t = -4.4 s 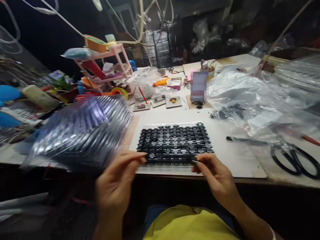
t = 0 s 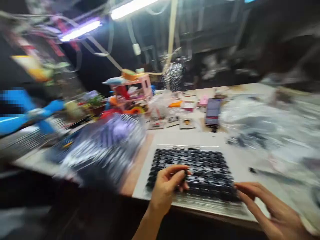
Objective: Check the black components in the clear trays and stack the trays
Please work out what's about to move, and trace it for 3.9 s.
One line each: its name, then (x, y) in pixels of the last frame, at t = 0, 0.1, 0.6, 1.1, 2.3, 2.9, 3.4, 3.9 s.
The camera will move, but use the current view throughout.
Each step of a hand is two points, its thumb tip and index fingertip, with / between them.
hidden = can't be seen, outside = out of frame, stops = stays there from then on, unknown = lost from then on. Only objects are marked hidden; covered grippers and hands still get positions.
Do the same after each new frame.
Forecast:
black component with metal pins: (184, 176) (194, 165) (219, 161) (223, 164) (214, 172) (217, 175) (191, 172) (184, 187)
black pen: (269, 175) (269, 175) (269, 175) (269, 175) (269, 175) hidden hidden (234, 152)
clear plastic bag of black components: (273, 137) (273, 137) (273, 137) (273, 137) (289, 129) (285, 135) stops
left hand: (189, 168)/(192, 166) (194, 160)/(196, 158) (220, 158)/(221, 159) (221, 161)/(223, 158) (215, 171)/(213, 167) (218, 171)/(217, 171) (192, 167)/(191, 166) (183, 183)/(183, 182)

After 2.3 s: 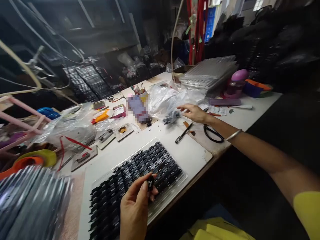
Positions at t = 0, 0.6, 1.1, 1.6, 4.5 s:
black component with metal pins: (150, 182) (152, 183) (122, 213) outside outside
black pen: (183, 133) hidden hidden (164, 142) (166, 136)
left hand: (149, 182)/(149, 175) (151, 180)/(152, 179) (115, 214)/(125, 200) outside/(118, 236) outside/(88, 236)

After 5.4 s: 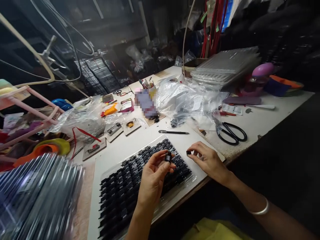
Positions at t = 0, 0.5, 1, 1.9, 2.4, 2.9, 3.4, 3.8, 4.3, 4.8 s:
black component with metal pins: (168, 157) (171, 161) (170, 161) (170, 163) (168, 164) (169, 164) (170, 166) (176, 168) (176, 167) (169, 162)
left hand: (170, 161)/(167, 152) (171, 167)/(168, 158) (172, 166)/(168, 157) (172, 168)/(169, 160) (173, 166)/(173, 158) (173, 167)/(173, 160) (170, 167)/(172, 161) (173, 171)/(178, 165) (172, 170)/(176, 165) (166, 162)/(169, 161)
right hand: (190, 154)/(187, 153) (177, 162)/(174, 157) (175, 162)/(172, 159) (173, 160)/(172, 160) (170, 160)/(172, 163) (173, 161)/(173, 167) (175, 163)/(173, 168) (177, 168)/(180, 164) (178, 171)/(182, 173) (172, 172)/(173, 164)

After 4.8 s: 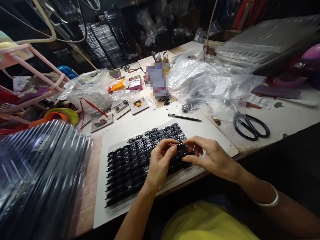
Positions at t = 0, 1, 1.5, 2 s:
black component with metal pins: (181, 147) (182, 154) (117, 143) hidden
left hand: (177, 146)/(180, 145) (181, 157)/(186, 154) (117, 144)/(120, 142) (119, 146)/(127, 141)
right hand: (183, 157)/(185, 149) (188, 158)/(185, 154) (198, 138)/(195, 134) (211, 133)/(207, 132)

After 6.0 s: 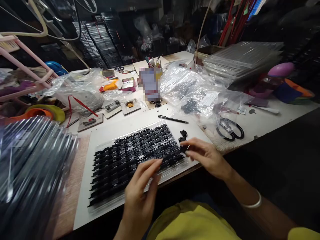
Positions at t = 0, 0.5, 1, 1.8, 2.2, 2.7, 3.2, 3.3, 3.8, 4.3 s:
black component with metal pins: (184, 149) (112, 164) (91, 155) hidden hidden hidden hidden hidden hidden hidden
black component with metal pins: (183, 133) hidden hidden (178, 130) (147, 160) (88, 152) (96, 149) (97, 150) (96, 152) (99, 149)
black component with metal pins: (182, 140) (182, 140) (182, 140) (182, 140) (182, 140) (184, 142) (165, 129) (155, 130) (133, 143) (154, 125)
left hand: (156, 178)/(162, 164) (119, 164)/(119, 153) (93, 157)/(93, 151) (101, 145)/(111, 140) (144, 166)/(147, 154) (89, 152)/(88, 148) (94, 150)/(97, 147) (92, 151)/(98, 147) (89, 151)/(96, 148) (89, 150)/(95, 148)
right hand: (185, 153)/(180, 145) (179, 145)/(175, 137) (175, 140)/(175, 134) (177, 130)/(176, 131) (148, 156)/(149, 165) (183, 142)/(180, 137) (164, 130)/(165, 130) (154, 129)/(155, 129) (135, 141)/(136, 140) (154, 122)/(154, 124)

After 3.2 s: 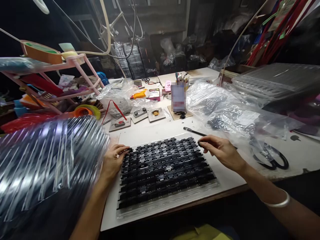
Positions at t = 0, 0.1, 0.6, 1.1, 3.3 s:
black component with metal pins: (201, 143) (192, 142) (171, 152) (184, 136) hidden
left hand: (128, 150)/(130, 149) (126, 151)/(131, 149) (124, 151)/(129, 149) (124, 150)/(127, 148) (125, 158)/(127, 152)
right hand: (202, 143)/(199, 143) (193, 141)/(189, 141) (175, 150)/(173, 149) (184, 133)/(183, 135) (253, 127)/(252, 129)

